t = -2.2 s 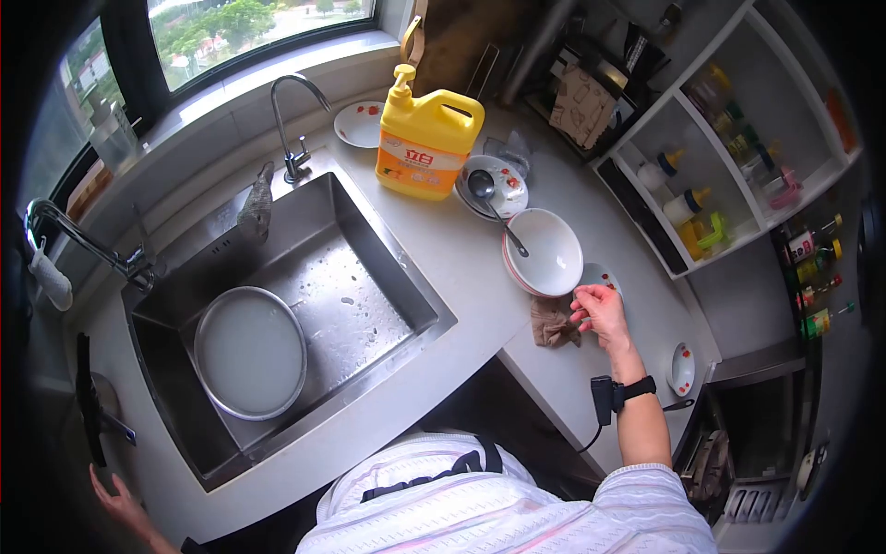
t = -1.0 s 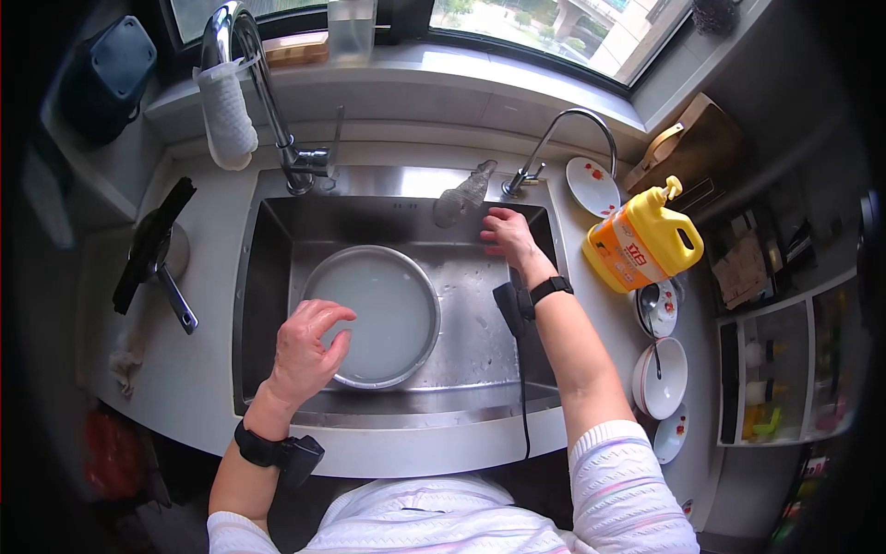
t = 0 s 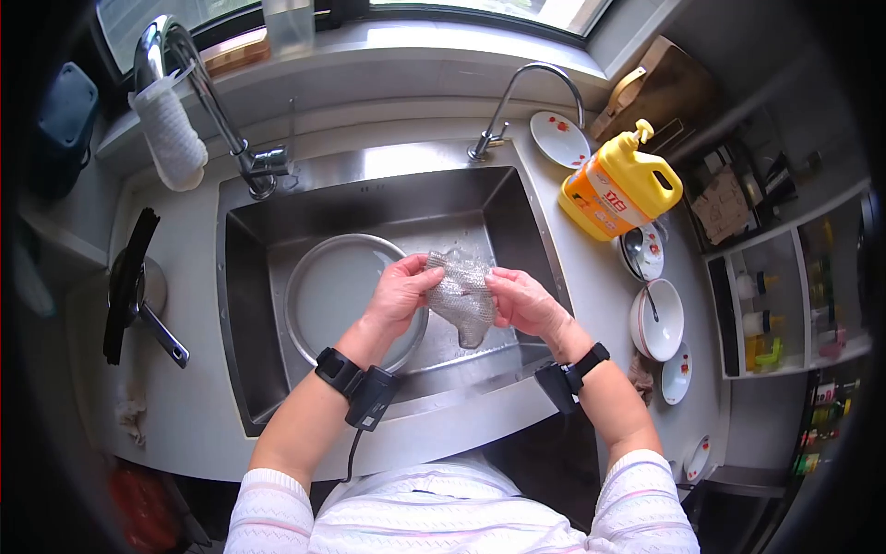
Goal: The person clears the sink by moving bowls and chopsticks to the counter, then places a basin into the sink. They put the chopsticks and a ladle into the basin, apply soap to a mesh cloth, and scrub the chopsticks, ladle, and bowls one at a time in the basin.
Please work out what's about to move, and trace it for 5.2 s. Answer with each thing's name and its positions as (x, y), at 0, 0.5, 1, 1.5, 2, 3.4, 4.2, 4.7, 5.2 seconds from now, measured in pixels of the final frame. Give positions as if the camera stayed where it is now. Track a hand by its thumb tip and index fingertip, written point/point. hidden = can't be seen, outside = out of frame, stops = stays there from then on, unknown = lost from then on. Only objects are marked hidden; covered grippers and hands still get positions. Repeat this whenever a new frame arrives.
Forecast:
silver mesh cloth: (462, 292) (472, 270) (509, 245) (603, 203) (619, 169) (585, 262) (547, 289) (348, 319) hidden
white bowl with red flowers: (559, 140) (559, 140) (559, 140) (559, 140) (559, 140) (564, 139) (482, 242) (339, 302) (340, 306)
left hand: (442, 270)/(445, 261) (448, 273)/(443, 230) (481, 224)/(488, 238) (587, 180)/(608, 176) (600, 139)/(624, 136) (551, 141)/(547, 150) (450, 252)/(448, 238) (317, 305)/(308, 291) (325, 297)/(322, 295)
right hand: (486, 280)/(469, 281) (517, 288)/(509, 270) (542, 272)/(543, 266) (678, 192)/(670, 158) (652, 165)/(637, 117) (608, 259)/(593, 250) (574, 275)/(556, 269) (361, 323)/(350, 308) (343, 334)/(339, 329)

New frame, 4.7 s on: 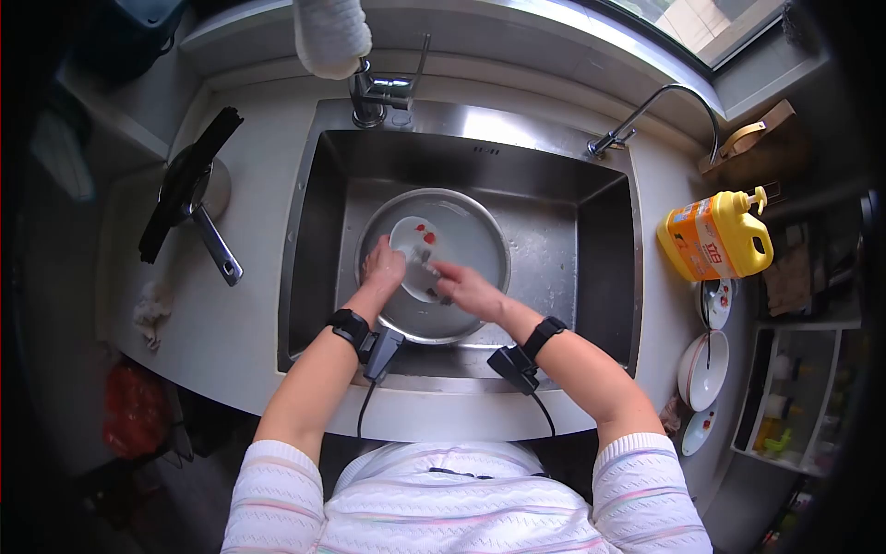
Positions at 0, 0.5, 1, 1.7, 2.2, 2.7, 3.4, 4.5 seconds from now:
silver mesh cloth: (428, 277) hidden hidden (451, 265) (448, 263) (443, 259) (460, 269) (449, 250)
white bowl with red flowers: (421, 256) (418, 259) (432, 263) (429, 267) (430, 263) (444, 281) (441, 245) (437, 282)
left hand: (396, 254)/(389, 237) (405, 247)/(399, 243) (415, 249)/(407, 246) (411, 246)/(413, 242) (409, 246)/(411, 245) (418, 264)/(423, 254) (403, 250)/(413, 213) (409, 265)/(430, 248)
right hand: (442, 285)/(432, 267) (415, 291)/(410, 284) (441, 299)/(438, 292) (448, 301)/(437, 287) (446, 296)/(436, 282) (457, 270)/(452, 258) (446, 258)/(443, 258) (445, 262)/(449, 256)

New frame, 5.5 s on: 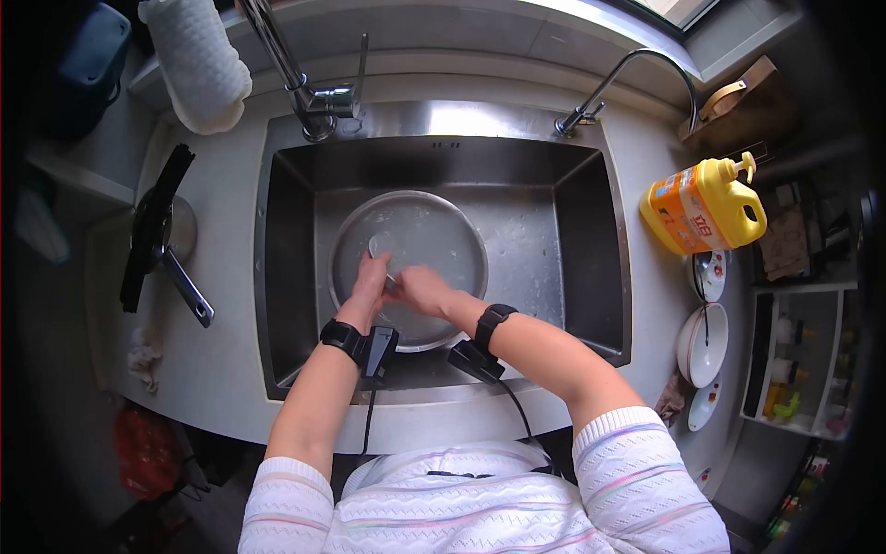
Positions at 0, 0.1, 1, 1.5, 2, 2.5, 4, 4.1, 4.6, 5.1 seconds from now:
silver mesh cloth: hidden hidden hidden (414, 258) (412, 291) (440, 252) hidden hidden hidden (374, 259)
white bowl with red flowers: (392, 263) (393, 262) (402, 271) (419, 303) (400, 244) (409, 269) (407, 275) (408, 272) (410, 275) (380, 295)
left hand: (387, 253)/(385, 249) (382, 251)/(376, 246) (384, 257)/(385, 247) (391, 290)/(406, 265) (373, 258)/(374, 219) (380, 272)/(398, 251) (380, 251)/(383, 253) (383, 253)/(386, 256) (374, 245)/(388, 252) (359, 247)/(368, 258)
right hand: (406, 294)/(401, 291) (396, 293)/(394, 293) (414, 307)/(410, 305) (411, 267)/(412, 253) (414, 265)/(415, 281) (426, 255)/(437, 254) (417, 317)/(398, 300) (429, 309)/(414, 296) (432, 238)/(427, 247) (389, 276)/(377, 264)

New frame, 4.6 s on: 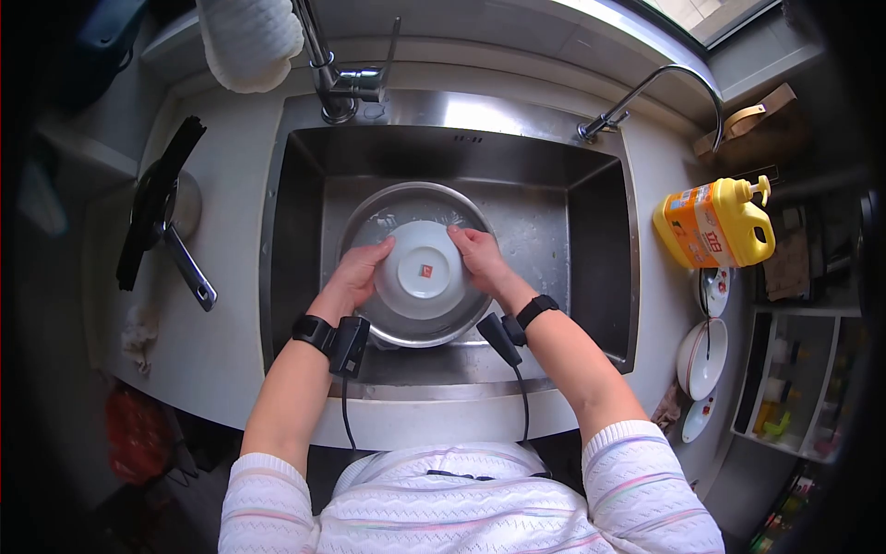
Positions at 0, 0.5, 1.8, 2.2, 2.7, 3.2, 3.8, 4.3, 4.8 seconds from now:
silver mesh cloth: hidden (387, 249) hidden (404, 264) (424, 249) (430, 278) (459, 276) (437, 302) (444, 269)
white bowl with red flowers: (422, 269) (388, 287) (396, 257) (402, 249) (421, 293) (392, 274) (424, 257) (410, 269) (410, 266)
left hand: (388, 235)/(401, 243) (370, 236)/(378, 247) (392, 246)/(391, 241) (397, 240)/(396, 234) (402, 265)/(408, 256) (372, 269)/(391, 234) (223, 306)/(231, 283) (357, 287)/(346, 270) (367, 284)/(386, 245)
right hand: (447, 232)/(441, 241) (402, 268)/(390, 255) (401, 293)/(400, 289) (407, 293)/(407, 287) (438, 261)/(438, 252) (423, 270)/(419, 269) (462, 258)/(466, 255) (437, 288)/(432, 288) (442, 266)/(443, 257)

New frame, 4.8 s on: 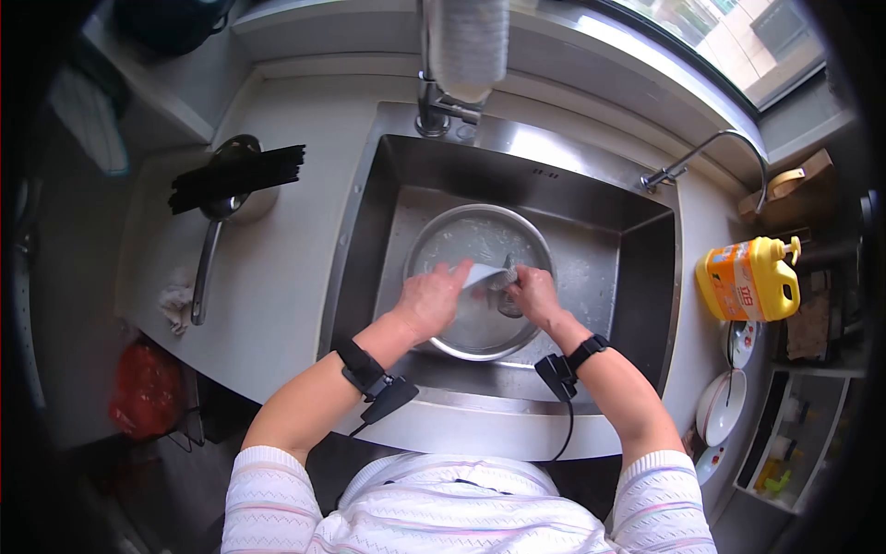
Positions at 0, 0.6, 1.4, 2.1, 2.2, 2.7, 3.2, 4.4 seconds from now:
silver mesh cloth: (507, 289) (521, 310) (524, 313) (509, 315) (503, 325) (533, 329) (530, 331) hidden
white bowl with red flowers: (479, 281) (290, 276) stops
white bowl with red flowers: (709, 464) (709, 464) (709, 464) (709, 464) (709, 464) (709, 464) (709, 463) (468, 270)
steel ladle with long handle: (238, 180) (238, 180) (233, 166) (237, 157) stops
bunch of black chopsticks: (237, 177) (237, 177) (230, 166) (238, 149) stops
left hand: (440, 291)/(464, 258) (269, 297)/(267, 280) (208, 260)/(193, 238) (405, 328)/(433, 287) (486, 351)/(525, 317) (524, 320)/(529, 318) (521, 325)/(517, 320) (446, 276)/(446, 256)
right hand: (506, 286)/(508, 279) (530, 310)/(529, 305) (533, 312)/(534, 307) (525, 337)/(514, 323) (522, 345)/(512, 332) (684, 484)/(675, 480) (693, 481)/(696, 475) (494, 322)/(491, 300)

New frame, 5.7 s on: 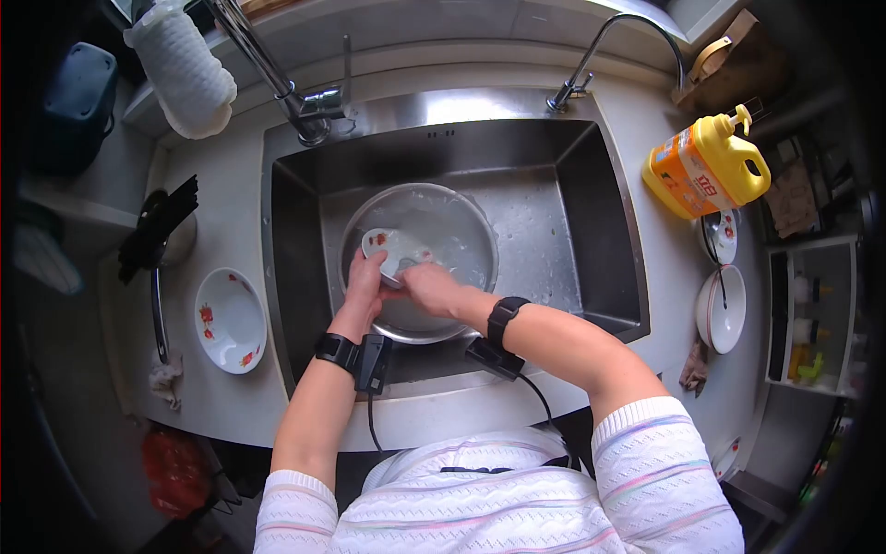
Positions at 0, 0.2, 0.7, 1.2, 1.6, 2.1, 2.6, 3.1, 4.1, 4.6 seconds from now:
silver mesh cloth: hidden (421, 267) (418, 270) (423, 269) (389, 284) (401, 243) (417, 282) (412, 239) (440, 255) hidden
white bowl with red flowers: (397, 259) (403, 262) (398, 263) (405, 275) (399, 271) (411, 290) (392, 241) (405, 282) (398, 264) (410, 269)
left hand: (384, 251)/(384, 242) (377, 253)/(375, 240) (380, 255)/(377, 243) (376, 252)/(381, 245) (365, 249)/(375, 245) (384, 286)/(397, 249) (368, 260)/(366, 215) (376, 272)/(400, 239) (376, 271)/(383, 243) (387, 245)/(394, 251)
right hand: (417, 291)/(400, 281) (415, 301)/(396, 289) (415, 294)/(405, 285) (436, 296)/(419, 292) (413, 303)/(394, 300) (408, 255)/(412, 236) (410, 264)/(405, 269) (416, 250)/(423, 239) (442, 263)/(450, 253) (427, 311)/(412, 293)

